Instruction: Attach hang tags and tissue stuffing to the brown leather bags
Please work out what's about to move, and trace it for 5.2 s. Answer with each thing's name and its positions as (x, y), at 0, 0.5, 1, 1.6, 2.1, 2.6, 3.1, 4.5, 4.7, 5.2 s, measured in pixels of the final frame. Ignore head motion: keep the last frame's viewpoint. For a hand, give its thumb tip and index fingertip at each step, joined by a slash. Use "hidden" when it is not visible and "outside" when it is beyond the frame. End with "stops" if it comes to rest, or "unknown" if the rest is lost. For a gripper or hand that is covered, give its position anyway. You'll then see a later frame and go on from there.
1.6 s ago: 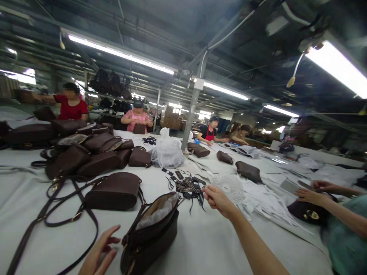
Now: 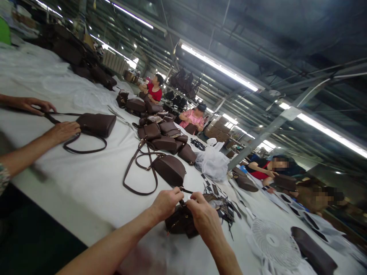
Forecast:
open brown leather bag: (183, 219) (184, 217) (182, 216) (186, 214) (184, 213) (182, 212) (188, 212) (188, 210) (188, 210) (191, 208)
left hand: (176, 199)/(181, 202) (175, 201)/(179, 201) (176, 199)/(176, 198) (176, 197)/(179, 189) unknown
right hand: (192, 203)/(188, 208) (187, 197)/(186, 202) (184, 195)/(183, 200) (181, 196)/(178, 198) unknown

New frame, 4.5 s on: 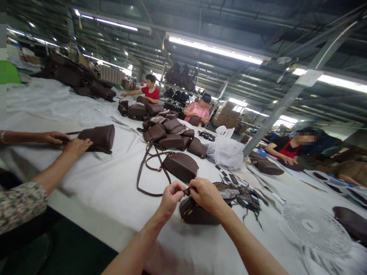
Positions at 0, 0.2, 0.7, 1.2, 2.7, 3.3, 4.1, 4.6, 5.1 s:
open brown leather bag: (204, 206) (203, 207) (207, 204) (205, 208) (203, 212) (207, 225) hidden hidden (214, 236)
black hang tag with cord: hidden hidden hidden (196, 187) (163, 219) (177, 252) stops
brown leather bag with long strap: (181, 167) (181, 167) (181, 167) (181, 167) (181, 167) (181, 167) (183, 176) (173, 154) (174, 157)
left hand: (184, 193)/(185, 193) (186, 195)/(185, 193) (181, 194)/(180, 193) (182, 189)/(183, 184) (153, 200)/(156, 203) (191, 194)/(193, 193) (179, 203)/(195, 188) (167, 160)/(173, 153) (201, 198)/(189, 201)
right hand: (193, 188)/(190, 193) (196, 187)/(191, 189) (208, 212)/(193, 205) (191, 185)/(187, 187) (211, 204)/(209, 198) (214, 221)/(210, 207) unknown

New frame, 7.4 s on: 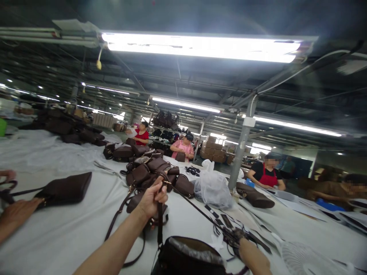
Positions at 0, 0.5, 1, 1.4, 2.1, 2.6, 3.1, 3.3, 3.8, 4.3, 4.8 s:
open brown leather bag: (188, 258) (190, 264) (175, 266) (173, 273) (173, 268) (182, 269) (180, 273) (182, 274) (180, 272) (183, 273) outside
left hand: (167, 185)/(170, 179) (180, 187)/(184, 177) (181, 193)/(186, 185) (175, 226)/(178, 215) (202, 208)/(197, 208) (179, 186)/(183, 190) (181, 182)/(180, 189) (201, 197)/(198, 202) (192, 201)/(185, 200) (198, 197)/(193, 204) (190, 189)/(187, 196)

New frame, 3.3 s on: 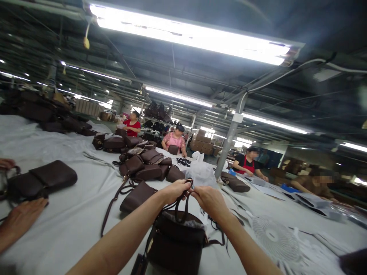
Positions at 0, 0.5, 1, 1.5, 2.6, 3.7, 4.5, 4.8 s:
open brown leather bag: (178, 243) (176, 242) (178, 243) (176, 245) (179, 243) (183, 244) (190, 231) (188, 235)
white paper strip: hidden hidden hidden hidden hidden hidden (206, 220) (225, 229)
left hand: (194, 183)/(191, 187) (187, 186)/(180, 186) (192, 183)/(186, 190) (185, 177)/(182, 182) (194, 194)/(186, 194) (191, 208)/(181, 205) (187, 204)/(177, 208) (186, 204)/(176, 209)
right hand: (192, 192)/(195, 197) (204, 190)/(205, 195) (188, 193)/(184, 194) (199, 201)/(198, 205) (201, 205)/(201, 202) (210, 204)/(206, 195) (209, 233)/(208, 225) (224, 225)/(220, 222)

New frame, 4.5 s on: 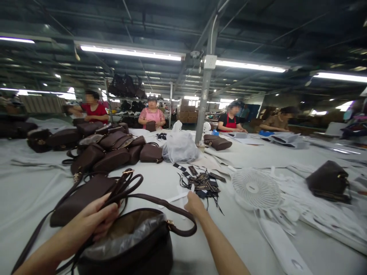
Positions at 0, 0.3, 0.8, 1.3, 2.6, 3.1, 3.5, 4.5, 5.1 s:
open brown leather bag: (127, 246) (125, 253) outside outside outside outside outside outside outside
white paper strip: (182, 196) (200, 201) (206, 203) (146, 240) (131, 232) (118, 240) (119, 232) (116, 239) (121, 226)
left hand: (120, 206)/(113, 213) (120, 205)/(112, 215) (122, 215)/(117, 214) (112, 216)/(113, 213) (114, 203)/(124, 215) (114, 217)/(125, 221) (117, 223)/(127, 217) (112, 229)/(115, 233) (120, 247)/(134, 230)
right hand: (186, 208)/(185, 199) (197, 198)/(195, 194) (209, 207)/(206, 212) (144, 248)/(154, 261) (117, 237)/(132, 224) (100, 256)/(118, 237) (105, 239)/(122, 251) (123, 215)/(125, 220) (111, 183)/(116, 183)

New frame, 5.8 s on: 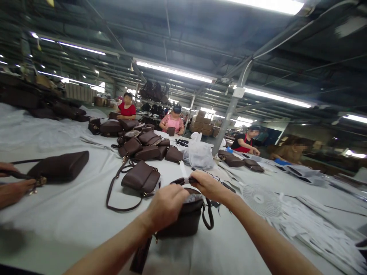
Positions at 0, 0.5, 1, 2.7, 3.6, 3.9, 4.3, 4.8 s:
open brown leather bag: (181, 215) (182, 211) (181, 215) (179, 208) (178, 207) (186, 208) (188, 212) (191, 213)
white paper strip: (185, 178) (188, 181) (183, 201) hidden hidden hidden hidden hidden
left hand: (185, 194)/(190, 194) (188, 212)/(189, 216) (188, 219)/(191, 221) (182, 218)/(184, 222) (178, 221)/(182, 224) (172, 214)/(179, 211) (171, 211)/(180, 211) (180, 201)/(185, 193)
right hand: (192, 183)/(192, 184) (194, 188)/(195, 191) (189, 207)/(185, 208) unknown

